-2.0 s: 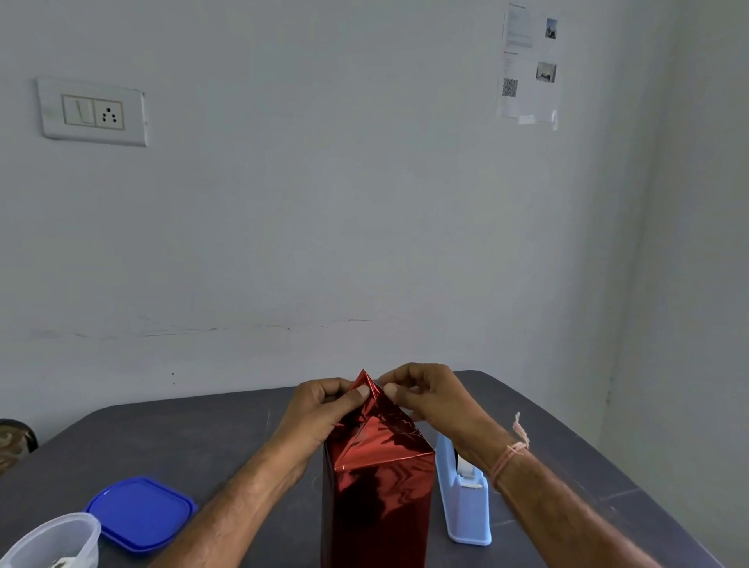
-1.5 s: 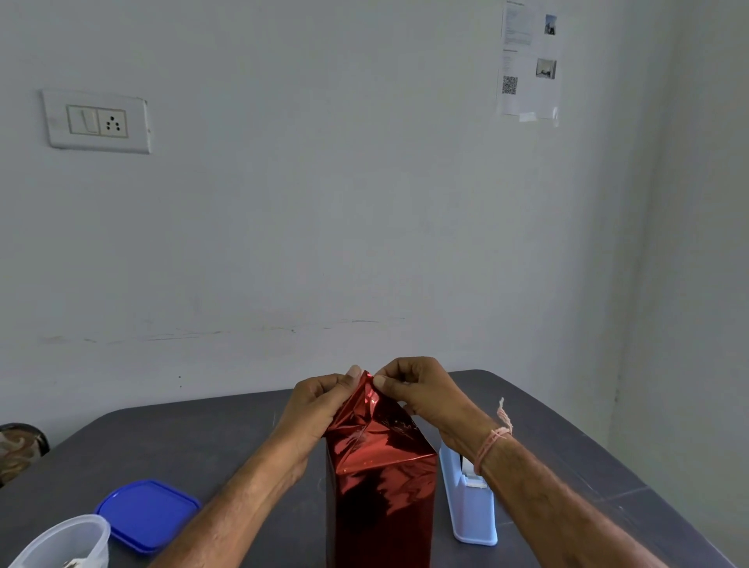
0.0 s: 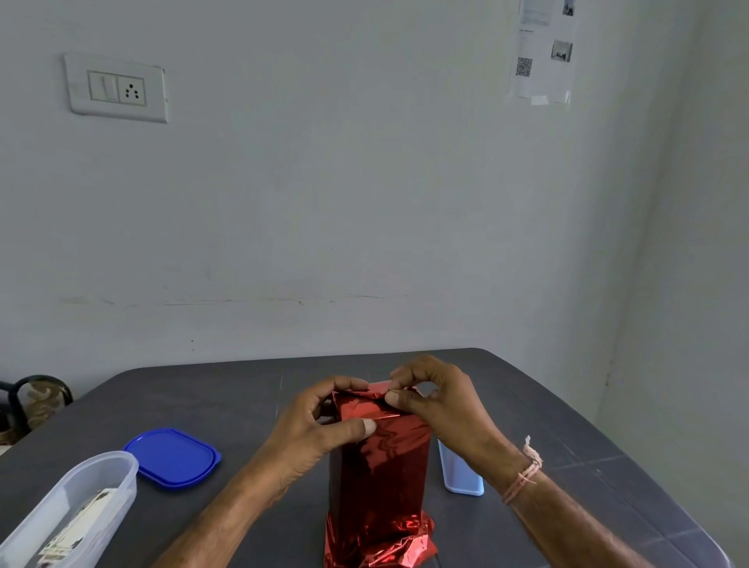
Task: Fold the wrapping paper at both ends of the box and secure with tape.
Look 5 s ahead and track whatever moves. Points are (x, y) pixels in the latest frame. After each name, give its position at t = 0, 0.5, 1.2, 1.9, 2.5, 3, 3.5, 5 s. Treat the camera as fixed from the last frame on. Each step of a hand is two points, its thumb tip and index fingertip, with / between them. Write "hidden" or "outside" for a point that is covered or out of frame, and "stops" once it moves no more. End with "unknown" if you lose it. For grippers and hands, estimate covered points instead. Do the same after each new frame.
left hand: (373, 428)/(369, 388) (371, 424)/(365, 388) (380, 430)/(365, 394) (371, 396)/(370, 384) (380, 390)/(377, 379) stops
right hand: (387, 397)/(393, 393) (387, 401)/(387, 380) (388, 395)/(395, 411) (389, 389)/(393, 390) (399, 383)/(392, 381) (480, 413)/(482, 424) (465, 429)/(476, 433) (466, 441)/(467, 448)

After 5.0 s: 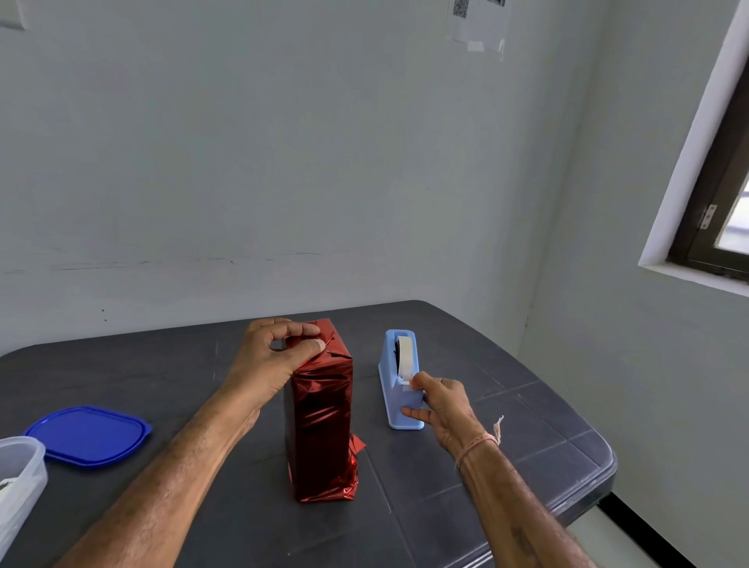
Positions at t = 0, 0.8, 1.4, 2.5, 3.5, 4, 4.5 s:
piece of clear tape: hidden (410, 386) (412, 389) (335, 311) (320, 336) stops
right hand: (408, 382)/(409, 389) (407, 396)/(404, 406) (410, 394)/(409, 401) (333, 298)/(340, 315) (316, 339)/(330, 329) unknown

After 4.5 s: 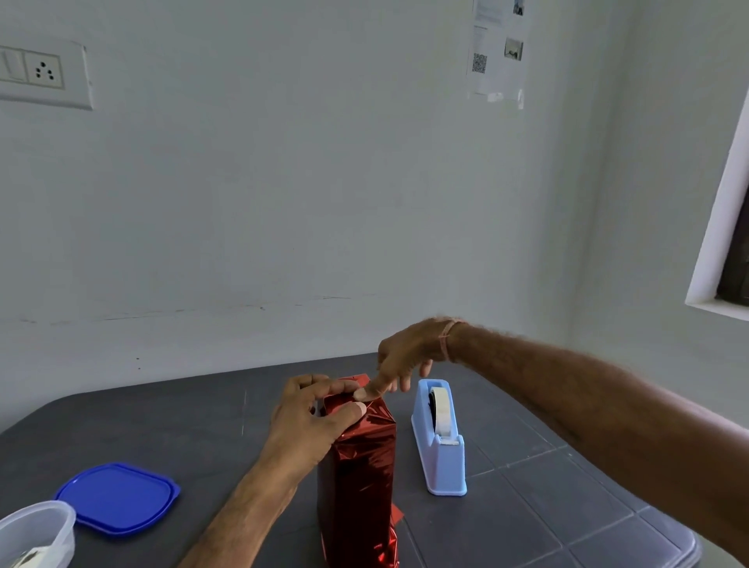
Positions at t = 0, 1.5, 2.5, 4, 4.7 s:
box wrapped in shiny red paper: (358, 475) (361, 478) (332, 481) (358, 486) (360, 472)
left hand: (364, 402)/(358, 382) (363, 400)/(361, 381) (342, 412)/(308, 391) (429, 405)/(375, 382) (397, 335)/(400, 312)
right hand: (358, 396)/(386, 393) (373, 386)/(365, 424) (379, 446)/(354, 484) (371, 436)/(374, 389) (381, 454)/(390, 393)

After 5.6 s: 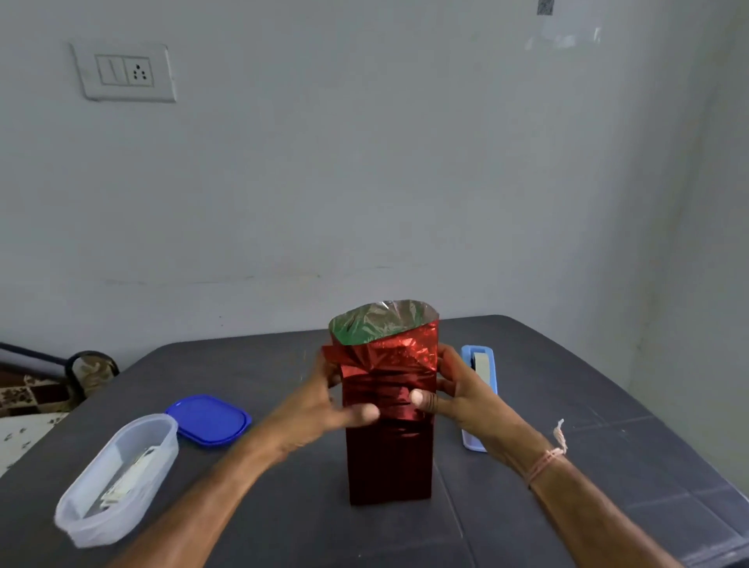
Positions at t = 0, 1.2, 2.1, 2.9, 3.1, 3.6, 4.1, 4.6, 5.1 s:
left hand: (379, 411)/(359, 352) (390, 413)/(366, 352) (391, 410)/(364, 346) (394, 400)/(359, 338) (388, 397)/(350, 331) (378, 392)/(366, 335) (378, 409)/(379, 356) (366, 387)/(365, 366) (383, 368)/(377, 364)
right hand: (408, 398)/(416, 353) (327, 335)/(325, 310) (335, 338)/(364, 331) (426, 354)/(441, 320) (416, 379)/(413, 340) (401, 396)/(412, 337) (413, 391)/(404, 349) (429, 350)/(403, 354) (407, 374)/(399, 357)

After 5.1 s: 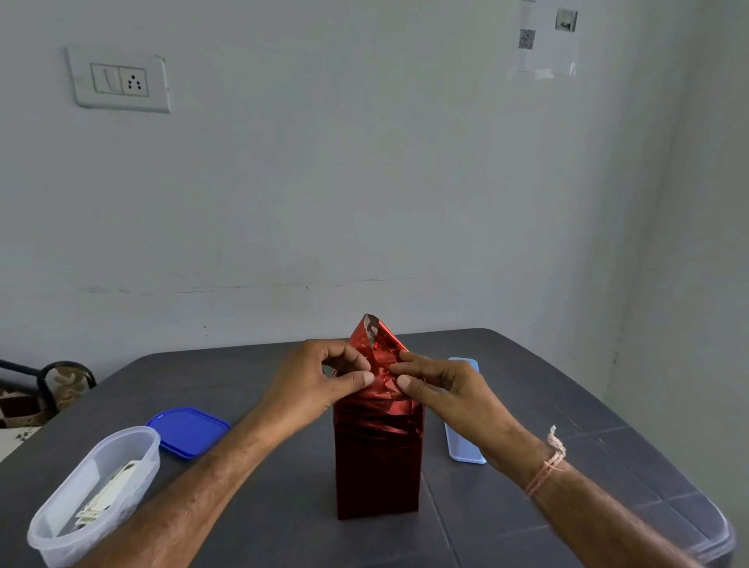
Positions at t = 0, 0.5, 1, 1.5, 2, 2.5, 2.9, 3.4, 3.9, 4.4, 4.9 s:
left hand: (374, 377)/(369, 374) (379, 380)/(371, 360) (379, 380)/(372, 362) (380, 381)/(375, 362) (382, 382)/(371, 345) (384, 370)/(383, 360) (387, 379)/(385, 358) (377, 372)/(374, 346) (365, 376)/(362, 362) (371, 378)/(375, 364) (372, 372)/(383, 361)
right hand: (398, 383)/(390, 367) (397, 395)/(393, 358) (397, 395)/(391, 358) (401, 367)/(397, 368) (400, 379)/(393, 370) (398, 381)/(389, 366) stops

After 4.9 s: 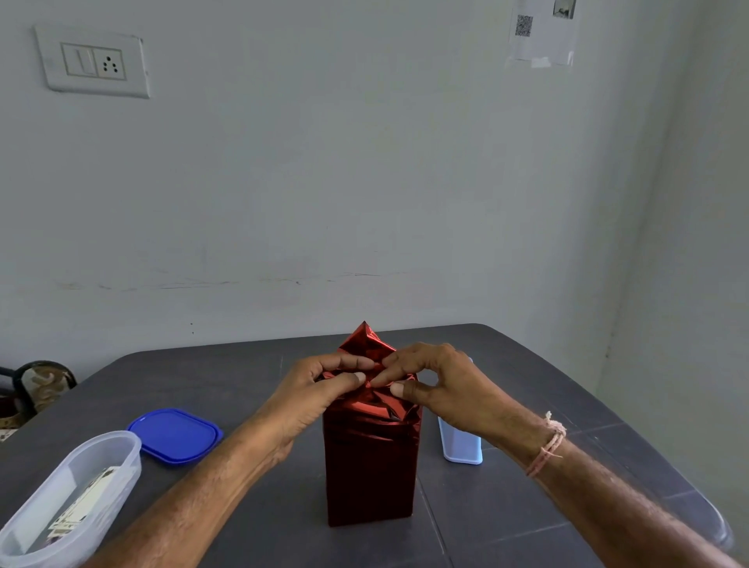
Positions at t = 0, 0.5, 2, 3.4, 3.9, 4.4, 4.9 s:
piece of clear tape: hidden hidden hidden (461, 419) (461, 371) (367, 362) (367, 367)
right hand: (391, 388)/(374, 379) (393, 387)/(378, 379) (460, 403)/(470, 408) (456, 426)/(455, 440) (461, 378)/(454, 381) (377, 363)/(378, 364) (371, 364)/(373, 365)

